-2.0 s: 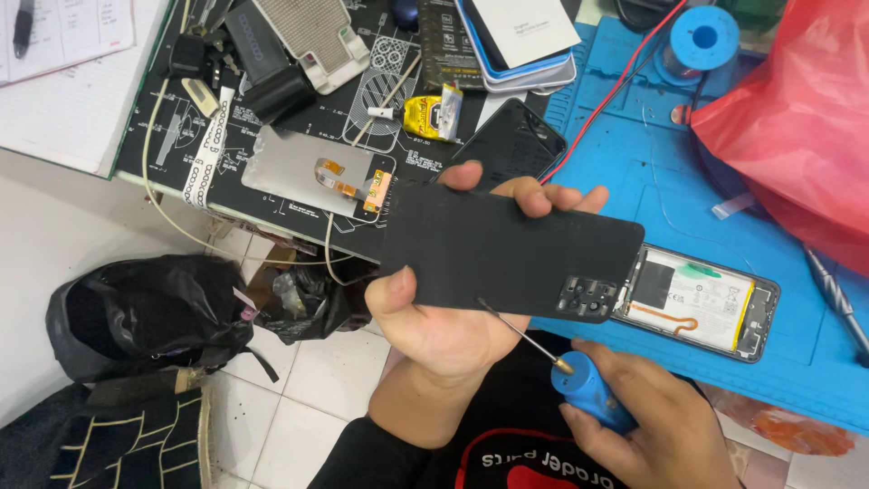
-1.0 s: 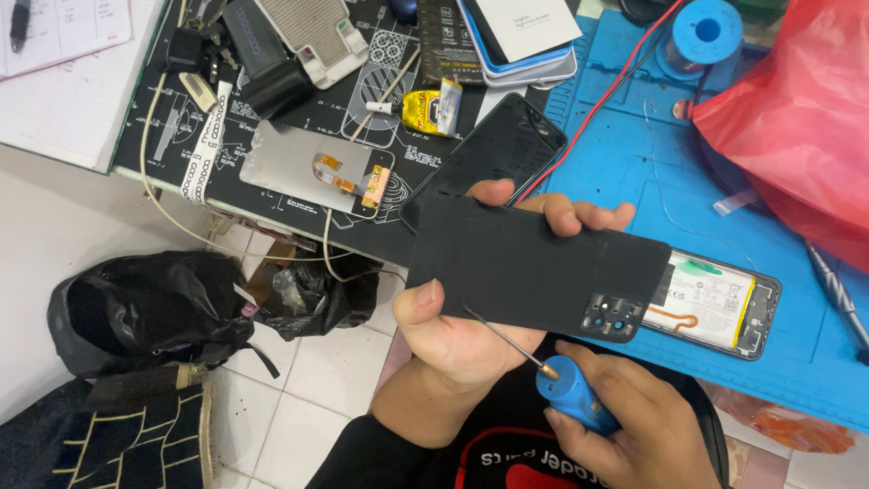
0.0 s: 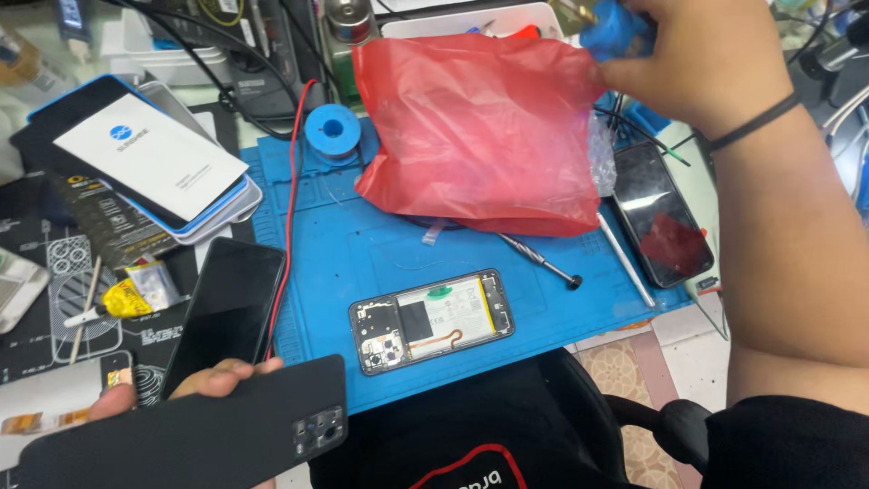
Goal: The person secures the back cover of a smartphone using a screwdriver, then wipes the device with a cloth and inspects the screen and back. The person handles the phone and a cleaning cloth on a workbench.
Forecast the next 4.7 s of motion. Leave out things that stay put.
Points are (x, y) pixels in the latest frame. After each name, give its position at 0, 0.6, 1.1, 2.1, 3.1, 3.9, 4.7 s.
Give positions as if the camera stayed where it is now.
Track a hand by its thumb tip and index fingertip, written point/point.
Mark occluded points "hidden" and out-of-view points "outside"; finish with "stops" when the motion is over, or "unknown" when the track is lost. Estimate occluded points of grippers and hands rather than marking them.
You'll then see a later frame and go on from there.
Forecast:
phone back cover: (187, 435) (237, 409) (335, 387) (719, 366) (454, 331) (452, 348) (442, 360)
blue electric screwdriver tool: (618, 30) (709, 203) (687, 219) stops
vivo smartphone: (432, 321) (432, 321) (432, 321) (432, 321) (432, 321) (432, 321) (430, 358)
left hand: (115, 412)/(212, 352) (187, 342)/(292, 347) (275, 400)/(259, 307) (278, 452)/(251, 391) (409, 401)/(364, 327) (396, 418)/(357, 343) (406, 441)/(380, 380)
right hand: (623, 92)/(632, 25) (673, 196)/(705, 157) (632, 289)/(576, 272) (679, 375)/(719, 220) (452, 393)/(412, 310) (514, 374)/(507, 270) (517, 398)/(509, 293)

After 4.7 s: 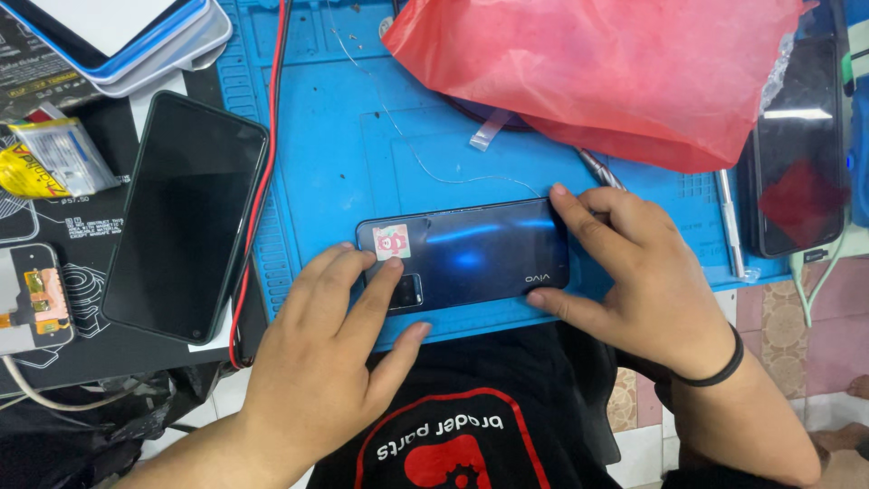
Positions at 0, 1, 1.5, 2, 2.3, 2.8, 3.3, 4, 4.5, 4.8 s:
phone back cover: (464, 255) (447, 270) (443, 271) (450, 277) (452, 285) (448, 277) (463, 266) (470, 267) (470, 267) (462, 267)
vivo smartphone: (464, 258) (447, 270) (442, 272) (446, 278) (447, 286) (443, 279) (454, 271) (459, 273) (459, 273) (453, 273)
left hand: (416, 332)/(392, 268) (461, 321)/(446, 253) (455, 324)/(430, 259) (456, 333)/(427, 269) (455, 339)/(405, 257) (438, 330)/(386, 248) (450, 325)/(411, 240) (458, 325)/(420, 236) (459, 327)/(432, 240) (455, 322)/(431, 239)
right hand: (536, 305)/(556, 190) (505, 311)/(503, 230) (500, 306)/(506, 222) (491, 328)/(512, 231) (494, 332)/(512, 231) (489, 324)/(502, 221) (490, 316)/(478, 211) (492, 320)/(495, 213) (494, 319)/(490, 218) (485, 319)/(477, 217)

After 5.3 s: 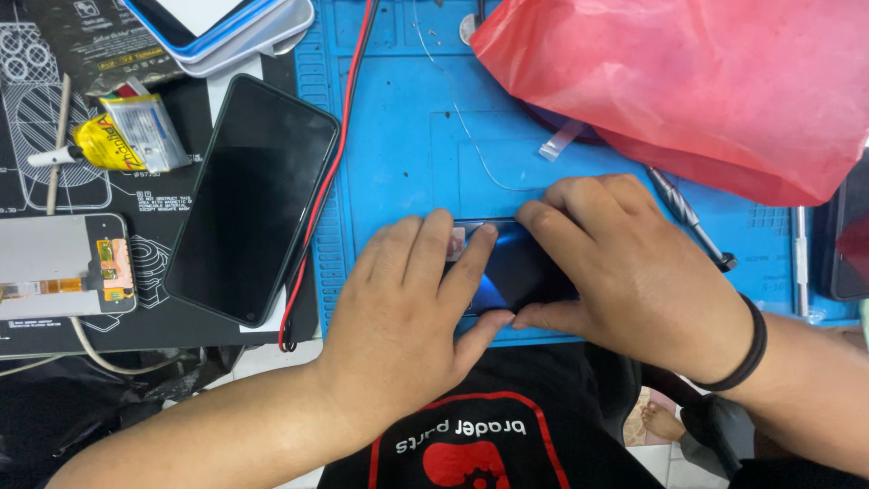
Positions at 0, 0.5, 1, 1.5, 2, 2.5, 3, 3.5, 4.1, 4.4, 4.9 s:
phone back cover: (523, 266) (520, 260) (489, 248) (491, 229) (501, 233) hidden hidden hidden hidden hidden hidden
vivo smartphone: (523, 268) (520, 262) (488, 250) (490, 230) (501, 238) (438, 227) (474, 188) (452, 201) (467, 206) (539, 176) (539, 176)
red plastic bag: (679, 86) (679, 86) (679, 86) (679, 86) (679, 86) (679, 86) (679, 86) (679, 86) outside outside outside
Sunshine screen protective film: hidden hidden hidden hidden hidden (436, 219) (480, 185) (457, 199) (471, 204) stops
left hand: (503, 325)/(487, 227) (501, 319)/(483, 227) (510, 323)/(528, 254) (487, 271)/(481, 194) (451, 239)/(397, 181) (442, 249)/(470, 208) (464, 245)/(427, 153) (445, 265)/(420, 165) (476, 279)/(444, 159) (584, 199)/(585, 18) (535, 2)/outside
right hand: (530, 324)/(527, 211) (565, 314)/(565, 210) (577, 299)/(565, 213) (544, 274)/(546, 175) (563, 274)/(575, 244) (483, 379)/(478, 309) (534, 169)/(538, 133) (520, 189)/(539, 158) (725, 46)/outside outside unknown

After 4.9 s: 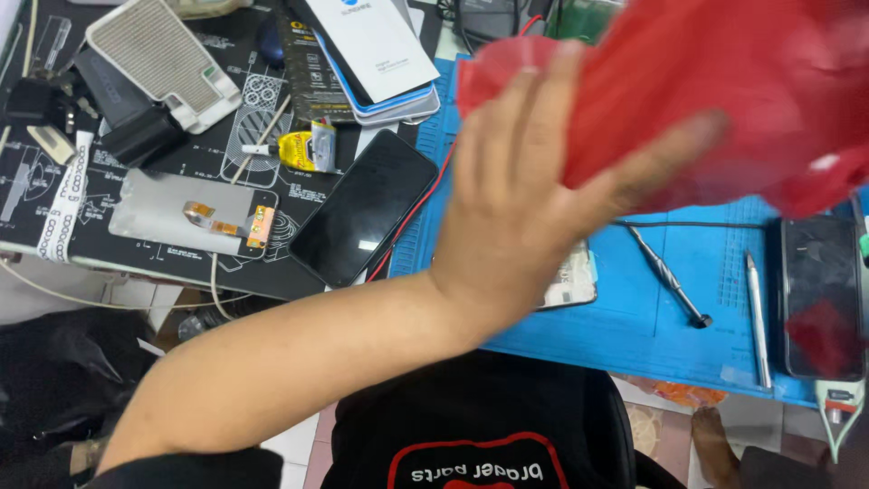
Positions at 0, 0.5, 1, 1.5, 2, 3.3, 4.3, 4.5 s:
vivo smartphone: (568, 276) (568, 276) (568, 276) (512, 293) (511, 301) (522, 330) (533, 287) (558, 269)
red plastic bag: (699, 102) (359, 42) (370, 91) (334, 48) stops
Sunshine screen protective film: (516, 285) (524, 281) (524, 281) (521, 289) (439, 397) (740, 290) (620, 168) (587, 134)
left hand: (584, 162)/(673, 108) (256, 87)/(277, 35) (302, 123)/(315, 84) (482, 357)/(501, 224) (468, 367)/(429, 235) (479, 384)/(486, 279) (523, 323)/(523, 298) (556, 305)/(546, 286)

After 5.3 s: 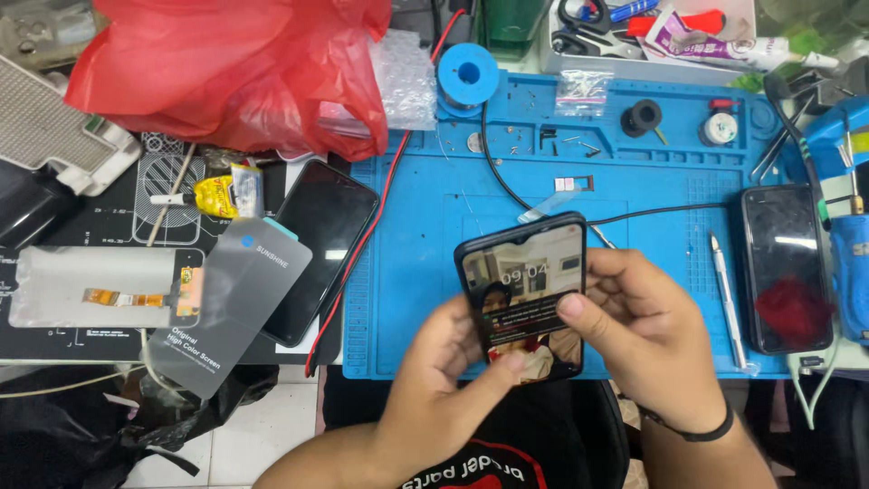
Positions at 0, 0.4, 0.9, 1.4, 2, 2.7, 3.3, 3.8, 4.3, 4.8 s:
vivo smartphone: (525, 306) (524, 325) (516, 344) (466, 295) (459, 312) (460, 324) (454, 331) (459, 337) (447, 328) (498, 299)
left hand: (514, 349)/(502, 293) (490, 341)/(493, 292) (488, 351)/(492, 311) (424, 281)/(403, 246) (362, 300)/(345, 257) (395, 325)/(359, 217) (440, 343)/(383, 229) (443, 347)/(381, 230) (411, 338)/(362, 241) (444, 344)/(403, 246)
right hand: (570, 307)/(567, 264) (554, 333)/(569, 270) (551, 342)/(568, 287) (516, 336)/(526, 287) (504, 365)/(530, 331) (490, 376)/(526, 349) (491, 391)/(488, 350) (492, 391)/(488, 352) (514, 380)/(546, 354) (548, 277)/(534, 263)

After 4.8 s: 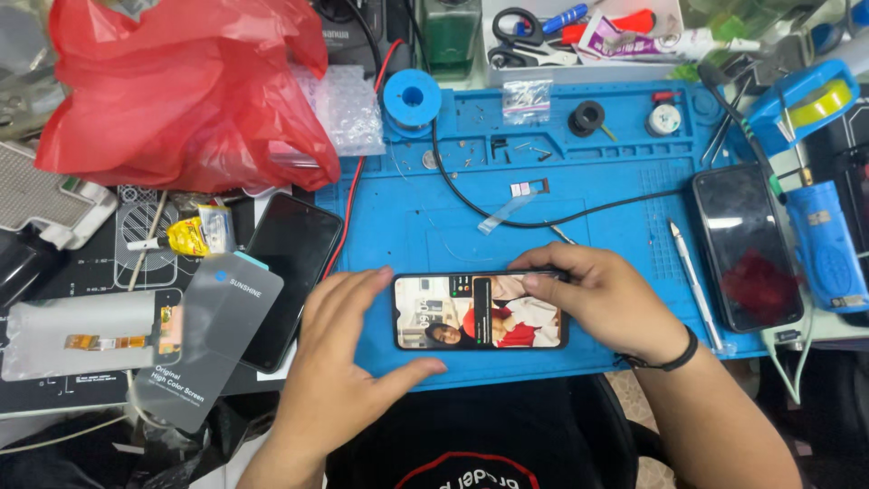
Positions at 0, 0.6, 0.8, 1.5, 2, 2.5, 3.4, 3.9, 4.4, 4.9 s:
vivo smartphone: (479, 311) (473, 315) (437, 325) stops
white cleaning cloth: hidden hidden hidden hidden hidden hidden (663, 470) (517, 346) (474, 326) outside
left hand: (431, 360)/(380, 269) (454, 373)/(428, 303) (438, 391)/(398, 389) (428, 475)/(433, 439) (402, 406)/(395, 386) (436, 412)/(413, 382) outside/(658, 441) (472, 352)/(513, 337) (446, 370)/(445, 316) outside
right hand: (529, 284)/(515, 272) (519, 274)/(527, 258) (509, 210)/(527, 199) (475, 417)/(475, 401) (717, 414)/(701, 410) (665, 309)/(655, 305) outside (606, 351)/(582, 241) (590, 358)/(526, 284) (601, 456)/(576, 473)

